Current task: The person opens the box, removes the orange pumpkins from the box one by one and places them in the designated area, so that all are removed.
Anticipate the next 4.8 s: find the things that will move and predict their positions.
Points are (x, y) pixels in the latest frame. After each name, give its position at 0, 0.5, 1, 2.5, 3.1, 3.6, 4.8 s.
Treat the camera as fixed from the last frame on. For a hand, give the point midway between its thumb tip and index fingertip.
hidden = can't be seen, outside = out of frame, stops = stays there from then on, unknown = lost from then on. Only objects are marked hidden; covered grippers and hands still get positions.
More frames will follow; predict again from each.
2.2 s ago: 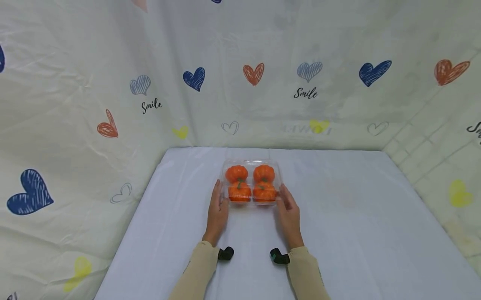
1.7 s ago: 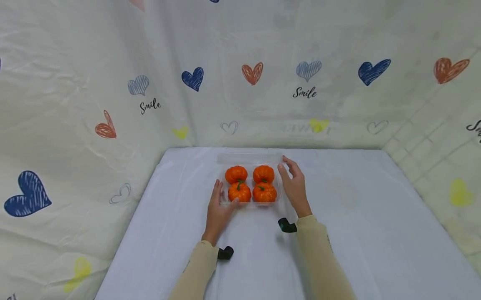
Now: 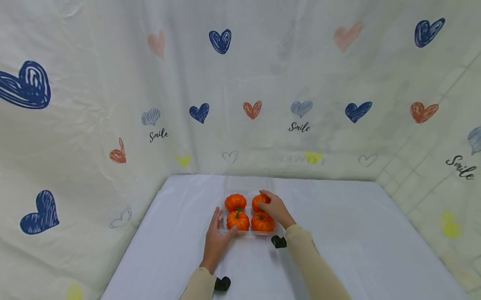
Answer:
small orange pumpkin: (261, 203) (261, 202) (261, 198) (290, 200) (292, 207) stops
right hand: (265, 197) (266, 199) (268, 192) (304, 197) (307, 203) (314, 197) (265, 207)

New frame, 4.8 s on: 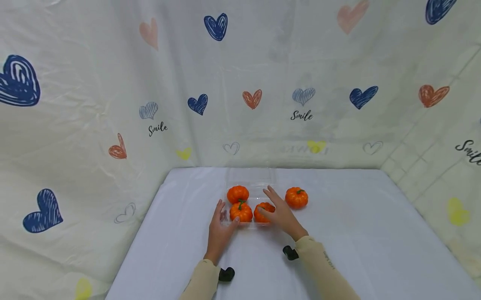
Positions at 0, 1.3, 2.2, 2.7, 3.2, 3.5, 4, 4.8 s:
small orange pumpkin: (264, 212) (262, 209) (278, 204) (295, 207) (299, 214) (299, 216) stops
right hand: (267, 199) (265, 206) (280, 199) (297, 201) (303, 209) (303, 212) (303, 212) (282, 190)

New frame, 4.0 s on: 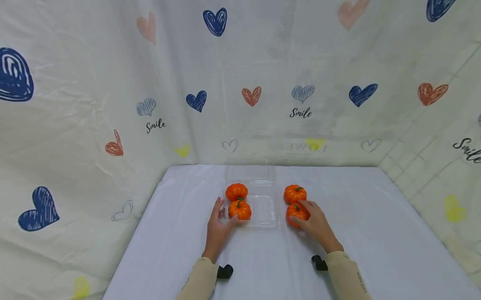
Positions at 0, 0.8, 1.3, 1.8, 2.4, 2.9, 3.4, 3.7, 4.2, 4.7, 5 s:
small orange pumpkin: (237, 192) (237, 192) (237, 192) (237, 192) (234, 192) (235, 190) (239, 186) (244, 187) (258, 184) (275, 178) (283, 178)
right hand: (301, 210) (281, 187) (258, 181) (243, 180) (235, 189) (238, 187) (244, 181) (251, 181) (266, 176) (283, 170) (294, 170)

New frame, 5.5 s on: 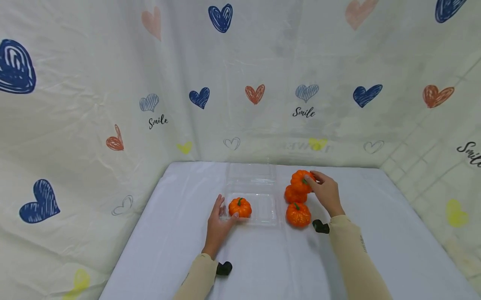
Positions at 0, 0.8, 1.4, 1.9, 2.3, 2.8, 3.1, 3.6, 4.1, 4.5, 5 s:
small orange pumpkin: (302, 182) (321, 189) (320, 197) stops
right hand: (315, 174) (338, 186) (338, 196) (344, 191) (344, 179) (311, 175) (284, 179) (253, 191) (246, 203) (247, 206) (249, 201)

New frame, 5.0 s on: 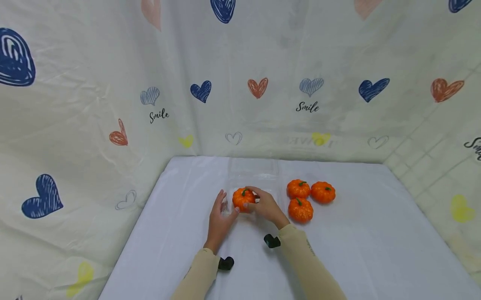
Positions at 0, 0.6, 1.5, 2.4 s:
small orange pumpkin: (243, 199) (248, 191) (283, 185) (323, 196)
right hand: (251, 196) (257, 188) (294, 182) (334, 194)

